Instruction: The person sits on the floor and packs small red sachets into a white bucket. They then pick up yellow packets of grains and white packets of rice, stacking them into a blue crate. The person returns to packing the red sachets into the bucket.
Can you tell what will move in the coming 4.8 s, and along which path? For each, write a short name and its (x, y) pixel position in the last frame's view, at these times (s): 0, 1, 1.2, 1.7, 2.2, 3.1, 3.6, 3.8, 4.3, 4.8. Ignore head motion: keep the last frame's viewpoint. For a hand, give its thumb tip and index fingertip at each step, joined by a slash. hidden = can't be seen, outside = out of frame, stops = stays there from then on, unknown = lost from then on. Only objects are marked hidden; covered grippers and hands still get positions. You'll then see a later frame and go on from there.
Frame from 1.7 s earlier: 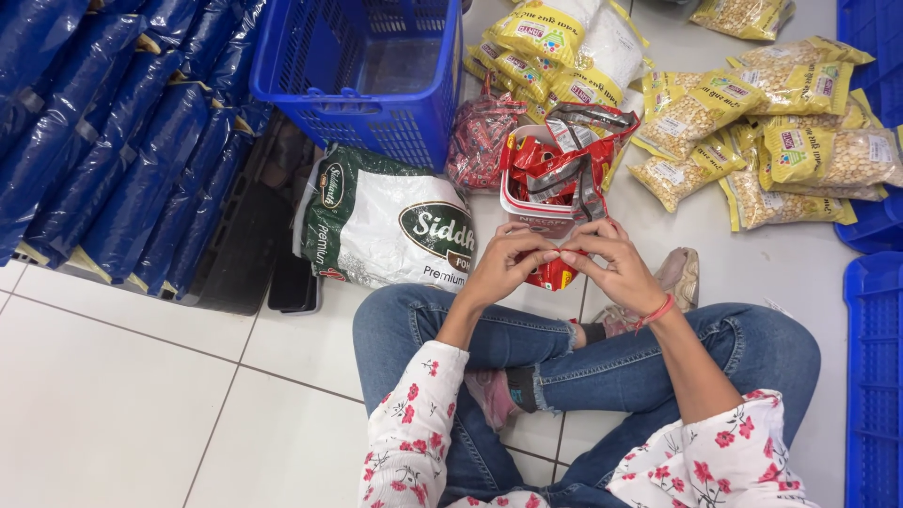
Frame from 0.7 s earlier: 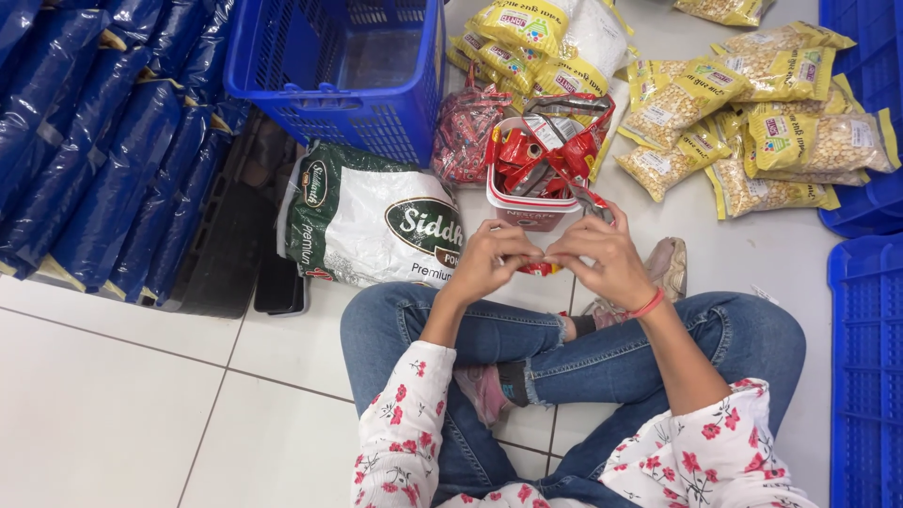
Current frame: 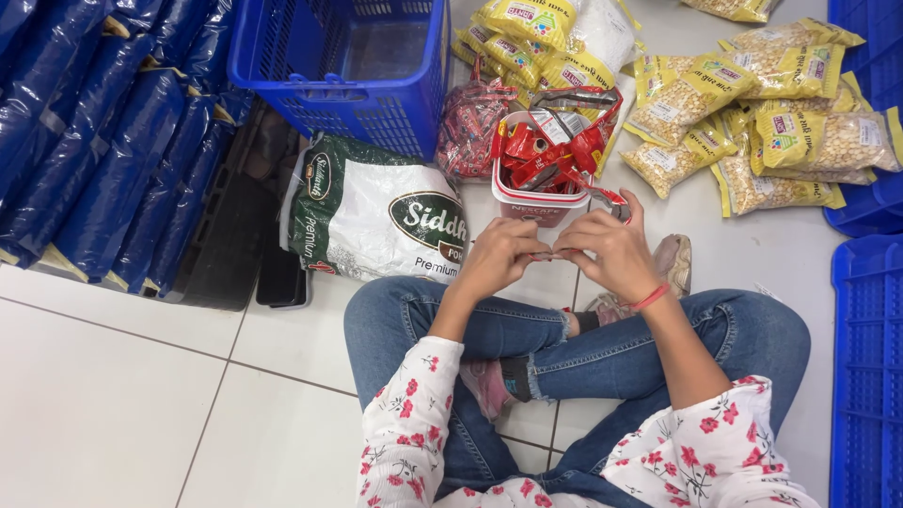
strip of red coffee sachets: (595, 190) (573, 181) (578, 187) (566, 172) (565, 160) (579, 165) (580, 182) (580, 182) (584, 180) (572, 190)
left hand: (537, 257)/(547, 250) (552, 250)/(543, 220) (547, 242)/(543, 231) (545, 264)/(540, 230) (537, 248)/(537, 232) (549, 245)/(551, 237) (551, 257)/(554, 245) (552, 254)/(552, 245) (552, 253)/(548, 244) (546, 262)/(548, 253)
right hand: (566, 255)/(561, 250) (562, 238)/(559, 219) (594, 209)/(597, 187) (580, 217)/(582, 186) (561, 257)/(553, 233) (569, 249)/(565, 241) (566, 251)/(563, 246) (565, 251)/(563, 246) (564, 247)/(564, 242) (570, 264)/(562, 255)

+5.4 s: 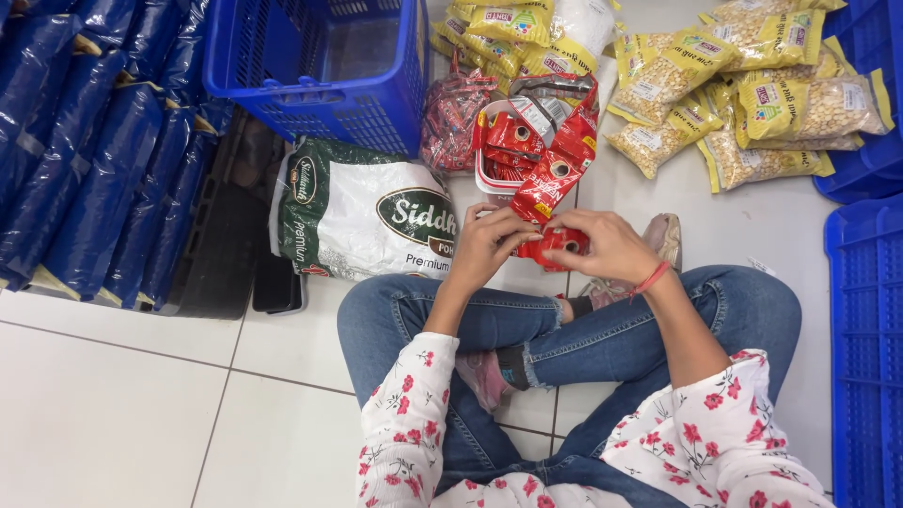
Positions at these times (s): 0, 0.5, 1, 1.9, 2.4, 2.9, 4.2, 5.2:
strip of red coffee sachets: (556, 172) (558, 174) (533, 164) (562, 153) (563, 172) hidden hidden hidden
folded piece of red sachets: (556, 248) (558, 244) (596, 227) hidden hidden hidden hidden hidden
large yellow grain packet: (814, 107) (814, 107) (814, 107) (814, 107) (814, 107) (768, 101) outside outside
large yellow grain packet: (672, 75) (672, 75) (672, 75) (672, 75) (672, 75) hidden (610, 129) (609, 87)
large yellow grain packet: (765, 35) (765, 35) (765, 35) (765, 35) (765, 35) (770, 19) (687, 73) (687, 73)
left hand: (531, 238)/(534, 231) (535, 255)/(545, 251) (504, 230)/(508, 220) (591, 218)/(600, 205) (686, 168)/(704, 149) (708, 52)/(702, 52) (643, 120)/(635, 81) (632, 58)/(608, 57)
right hand: (549, 245)/(551, 233) (560, 254)/(556, 246) (587, 215)/(588, 207) outside (872, 81)/(872, 64) (781, 128)/(801, 69) outside outside

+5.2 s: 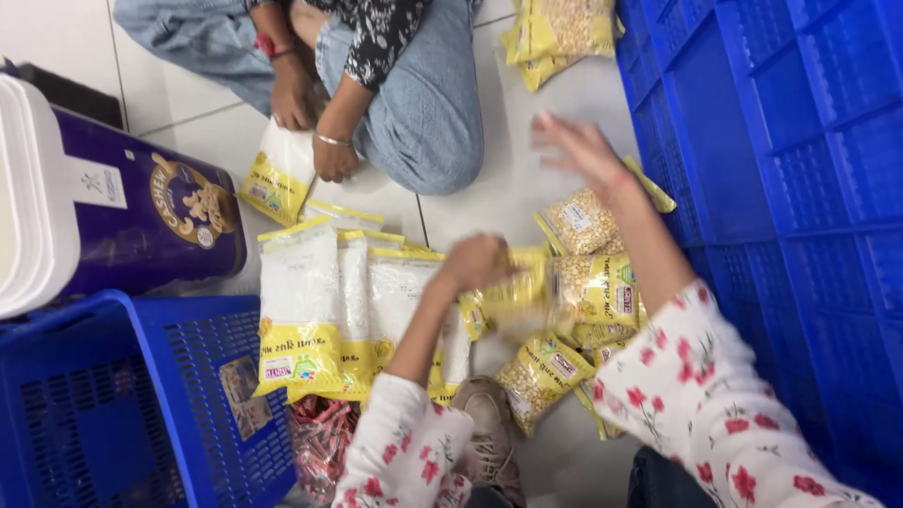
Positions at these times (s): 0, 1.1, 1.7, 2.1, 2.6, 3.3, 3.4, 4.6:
large yellow grain packet: (515, 289) (601, 264) hidden hidden hidden hidden hidden hidden
large yellow grain packet: (595, 288) (653, 299) (614, 118) (603, 84) hidden hidden hidden hidden
large yellow grain packet: (610, 381) (671, 366) (624, 193) (614, 152) (607, 163) hidden hidden hidden
small yellow grain packet: (539, 380) (539, 380) (539, 380) (539, 380) (539, 380) (630, 150) (608, 132) (608, 132)
small yellow grain packet: hidden hidden (546, 266) (545, 255) (530, 226) (542, 205) (557, 202) (590, 170)
white and yellow rice packet: hidden hidden hidden hidden (482, 355) (482, 355) (489, 350) (574, 284)
left hand: (525, 273)/(496, 269) (543, 315)/(519, 249) (529, 298)/(503, 247) (531, 288)/(500, 248) (525, 256)/(489, 231) (536, 239)/(497, 215) (550, 231)/(511, 203) (488, 301)/(471, 269)
right hand: (547, 119)/(535, 123) (661, 362)/(610, 334) (598, 181)/(575, 173) (628, 207)/(638, 144) (557, 202)/(569, 191) (627, 186)/(682, 153) (574, 209)/(645, 181) (589, 253)/(594, 249)

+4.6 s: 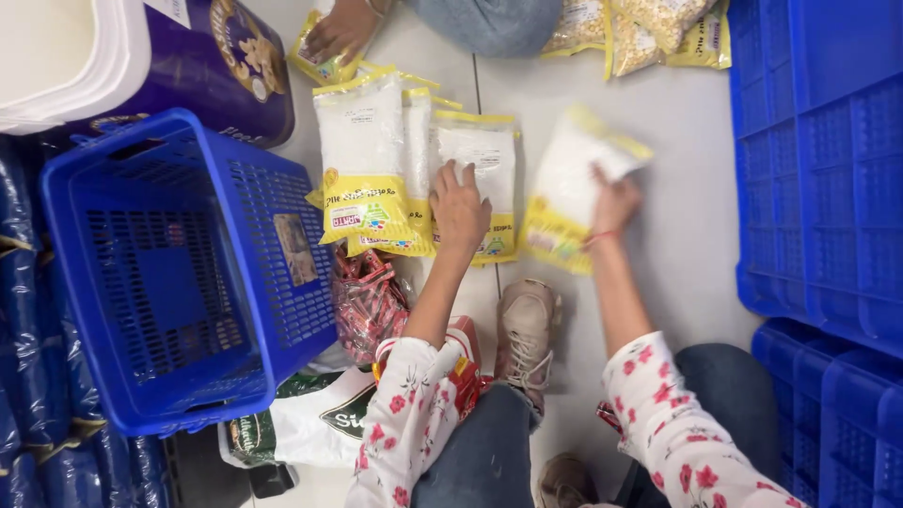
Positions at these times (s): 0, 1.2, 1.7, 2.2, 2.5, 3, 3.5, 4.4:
white and yellow rice packet: (578, 190) (659, 160) (659, 160) (659, 160) (659, 160) (659, 160) (659, 160) hidden
white and yellow rice packet: (476, 183) (556, 201) (649, 102) (629, 115) (630, 116) (655, 128) (655, 128) hidden
white and yellow rice packet: (332, 40) (332, 40) (332, 40) (332, 40) (332, 40) (332, 40) (333, 221) (630, 51)
left hand: (485, 202)/(473, 164) (524, 187)/(520, 158) (554, 157)/(541, 133) (553, 147)/(540, 150) (551, 156)/(546, 168) (457, 169)/(455, 163) (370, 191)/(352, 205) (585, 66)/(528, 61)
right hand: (595, 165)/(601, 163) (550, 201)/(548, 192) (639, 154)/(688, 140) (597, 130)/(623, 90) (601, 128)/(630, 87) (491, 186)/(494, 177) (382, 194)/(415, 184) (642, 93)/(630, 101)

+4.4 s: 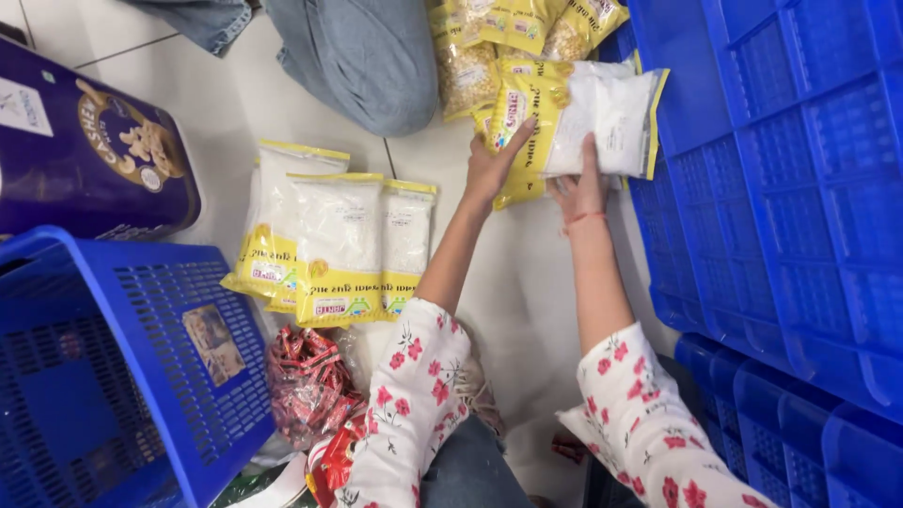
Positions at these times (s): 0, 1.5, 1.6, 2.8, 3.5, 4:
white and yellow rice packet: (576, 119) (565, 137) (564, 133) (579, 139) (553, 135) (553, 135)
white and yellow rice packet: (340, 247) (340, 247) (340, 247) (340, 247) (373, 274) (567, 222)
left hand: (536, 130)/(479, 124) (505, 193)/(504, 206) (507, 197)/(503, 210) (514, 172)/(492, 173) (409, 234)/(395, 246) (504, 236)/(480, 204)
right hand: (593, 140)/(583, 144) (565, 58)/(577, 86) (565, 55)/(579, 79) (574, 120)/(585, 88) (417, 255)/(418, 244) (579, 223)/(619, 223)

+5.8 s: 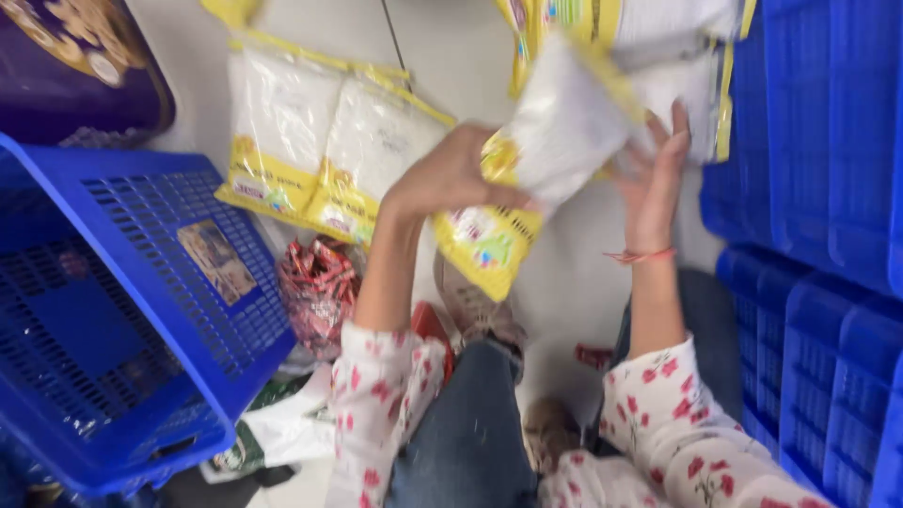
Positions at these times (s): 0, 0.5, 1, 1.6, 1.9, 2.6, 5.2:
white and yellow rice packet: (536, 162) (656, 132) (668, 189) (668, 189) (668, 189) (668, 189) hidden
white and yellow rice packet: (374, 158) (374, 158) (364, 205) (383, 236) (399, 240) (734, 150) (664, 420)
white and yellow rice packet: (279, 127) (279, 127) (313, 138) (335, 191) (332, 211) (473, 237) hidden
left hand: (531, 210)/(532, 164) (541, 130)/(527, 80) (345, 130)/(273, 113) (353, 180)/(339, 185) (373, 192)/(367, 184) (448, 188)/(449, 173) (387, 385)/(387, 376)
right hand: (662, 132)/(722, 104) (631, 157)/(700, 114) (452, 174)/(459, 163) (431, 199)/(453, 176) (442, 185)/(458, 172) (786, 139)/(769, 117) (453, 417)/(453, 343)

